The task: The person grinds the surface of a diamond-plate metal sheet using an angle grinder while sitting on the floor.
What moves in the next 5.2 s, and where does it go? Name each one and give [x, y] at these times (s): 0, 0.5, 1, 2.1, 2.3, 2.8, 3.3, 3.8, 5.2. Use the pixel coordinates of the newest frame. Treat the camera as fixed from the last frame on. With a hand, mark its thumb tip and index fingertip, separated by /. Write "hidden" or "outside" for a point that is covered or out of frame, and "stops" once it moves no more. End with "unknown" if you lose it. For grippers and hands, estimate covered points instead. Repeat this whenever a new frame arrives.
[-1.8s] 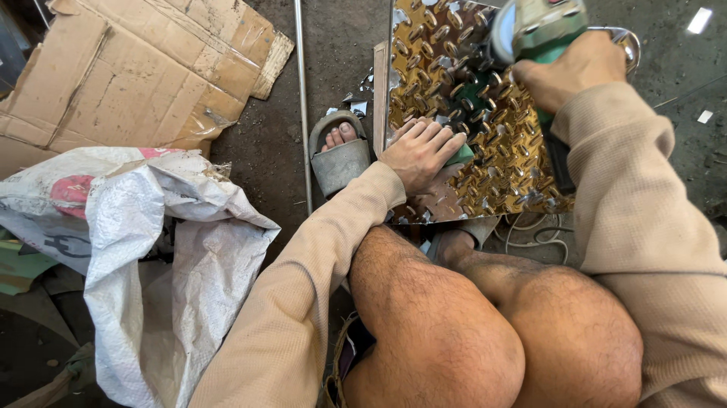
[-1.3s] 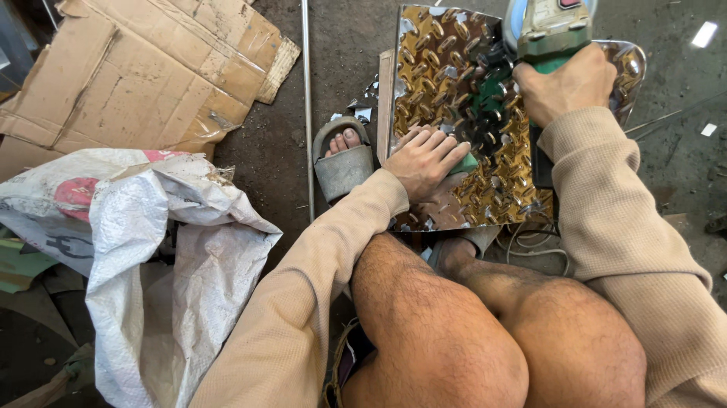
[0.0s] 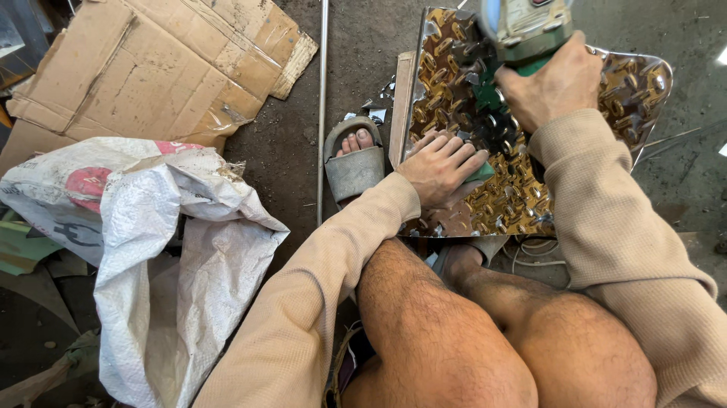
green angle grinder: [534, 62] [530, 85] [553, 72] [549, 67] [535, 67] [556, 70] [548, 65] [539, 64] [534, 59]
left hand: [486, 183]/[485, 155] [482, 180]/[483, 156] [488, 188]/[485, 165] [487, 189]/[484, 165] [486, 189]/[485, 163] [485, 190]/[482, 164] [487, 187]/[484, 163] [485, 187]/[483, 162] [609, 292]/[661, 302]
right hand: [507, 69]/[557, 56] [493, 95]/[526, 99] [512, 79]/[560, 84] [514, 79]/[549, 94] [496, 84]/[530, 94] [524, 77]/[579, 68] [516, 67]/[576, 49] [506, 74]/[534, 70] [500, 68]/[549, 68]

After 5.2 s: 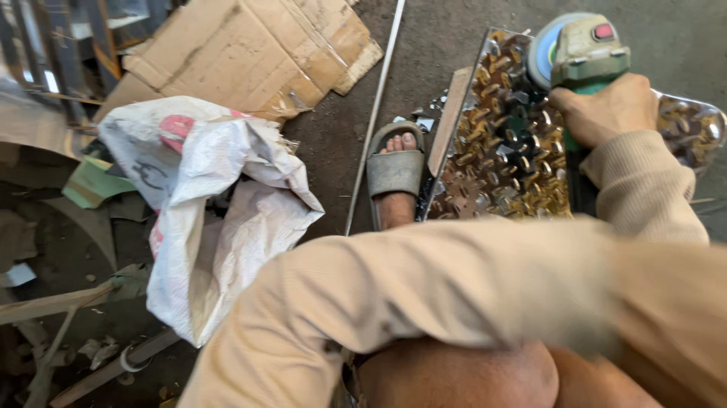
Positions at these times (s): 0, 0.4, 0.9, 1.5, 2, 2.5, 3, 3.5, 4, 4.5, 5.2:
green angle grinder: [588, 91] [560, 82] [547, 69] [557, 66] [548, 68] [555, 80] [561, 87] [565, 75] [590, 73] [587, 81] [642, 115]
left hand: [629, 290]/[679, 303] [631, 295]/[678, 308] [498, 206]/[521, 184] [491, 205]/[505, 183] [497, 205]/[506, 183] [499, 204]/[505, 182] stops
right hand: [553, 94]/[602, 102] [525, 88]/[568, 96] [516, 77]/[550, 90] [524, 68]/[566, 80] [517, 73]/[552, 63] [525, 80]/[564, 87] [530, 95]/[555, 106] [530, 83]/[573, 90] [552, 84]/[602, 82] [552, 88]/[586, 91] [604, 111]/[643, 122]

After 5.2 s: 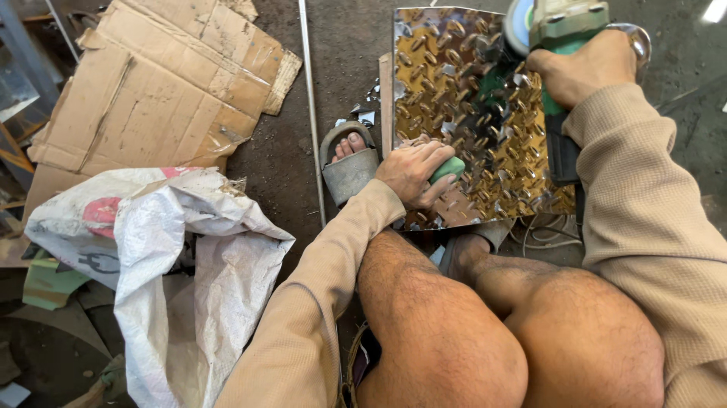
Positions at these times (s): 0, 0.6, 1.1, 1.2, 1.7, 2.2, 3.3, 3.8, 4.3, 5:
green angle grinder: [566, 51] [612, 189] [640, 208] [638, 209] [634, 208] [638, 202] [613, 190] [620, 200] [601, 126] [600, 99]
green polishing compound block: [449, 168] [446, 166] [570, 54] [575, 55] [583, 91] [593, 98] [603, 87] [446, 119] [453, 131] [459, 134]
left hand: [454, 177]/[452, 154] [453, 172]/[453, 150] [570, 55]/[565, 36] [573, 54]/[571, 38] [582, 91]/[580, 70] [595, 99]/[594, 74] [597, 93]/[618, 57] [446, 122]/[451, 97] [454, 150]/[460, 113] [455, 147]/[461, 117]
right hand: [529, 58]/[570, 57] [594, 187]/[600, 181] [636, 202]/[613, 193] [635, 194]/[612, 197] [620, 192]/[607, 194] [625, 186]/[613, 189] [609, 179]/[592, 179] [626, 197]/[590, 182] [574, 130]/[593, 132] [569, 99]/[602, 111]

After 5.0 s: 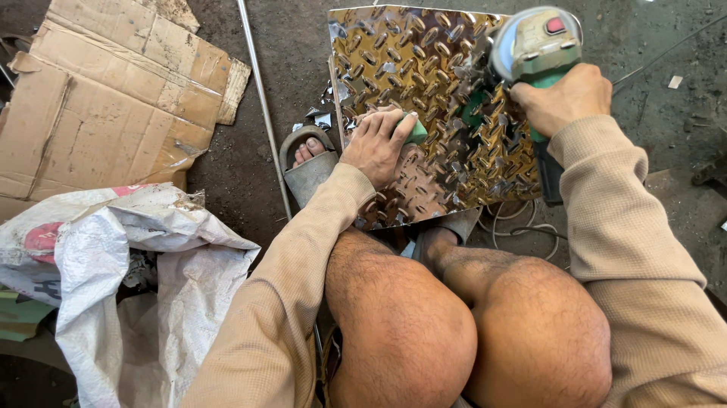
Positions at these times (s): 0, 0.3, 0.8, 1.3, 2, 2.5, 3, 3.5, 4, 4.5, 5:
green angle grinder: [546, 87] [551, 78] [553, 90] [559, 76] [549, 104] [559, 48] [545, 141] [544, 120] [546, 103] [543, 124] [544, 110]
right hand: [516, 90]/[551, 98] [521, 81]/[563, 87] [524, 94]/[566, 97] [536, 84]/[589, 69] [522, 112]/[559, 110] [533, 67]/[563, 57] [522, 147]/[566, 144] [520, 124]/[559, 118] [524, 111]/[574, 97] [517, 128]/[552, 133] [517, 115]/[549, 121]

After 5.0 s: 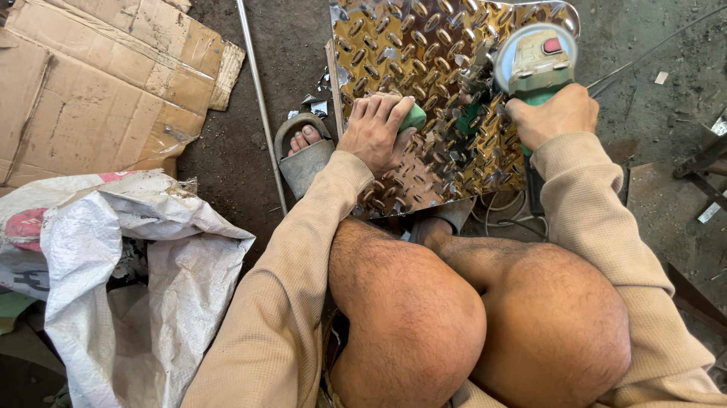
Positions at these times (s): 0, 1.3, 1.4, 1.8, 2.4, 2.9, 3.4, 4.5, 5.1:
green angle grinder: [541, 100] [551, 104] [549, 89] [554, 97] [551, 80] [555, 70] [545, 128] [543, 114] [548, 120]
right hand: [515, 105]/[545, 112] [525, 108]/[573, 103] [523, 99]/[570, 89] [532, 108]/[585, 91] [526, 89]/[577, 76] [527, 73]/[574, 60] [519, 136]/[556, 131] [520, 119]/[566, 110] [520, 123]/[553, 121]

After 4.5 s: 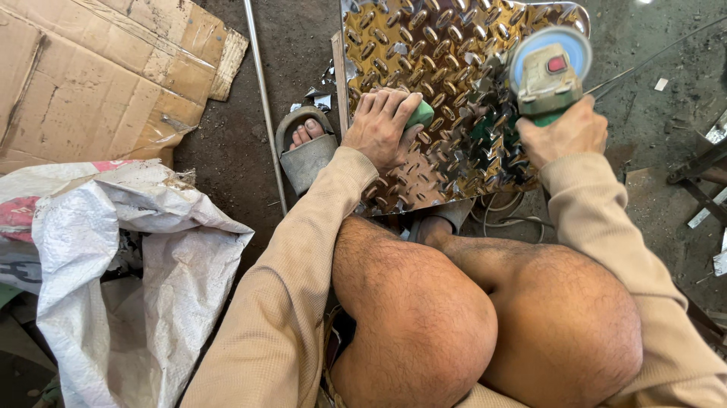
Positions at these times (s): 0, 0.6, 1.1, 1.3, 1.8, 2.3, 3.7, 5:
green angle grinder: [550, 117] [554, 122] [554, 118] [547, 111] [559, 94] [547, 135] [571, 107] [593, 102]
right hand: [527, 121]/[573, 113] [526, 125]/[558, 123] [525, 124]/[555, 134] [517, 115]/[549, 127] [531, 97]/[571, 103] [522, 136]/[567, 137] [542, 114]/[586, 114] [556, 100]/[604, 113]

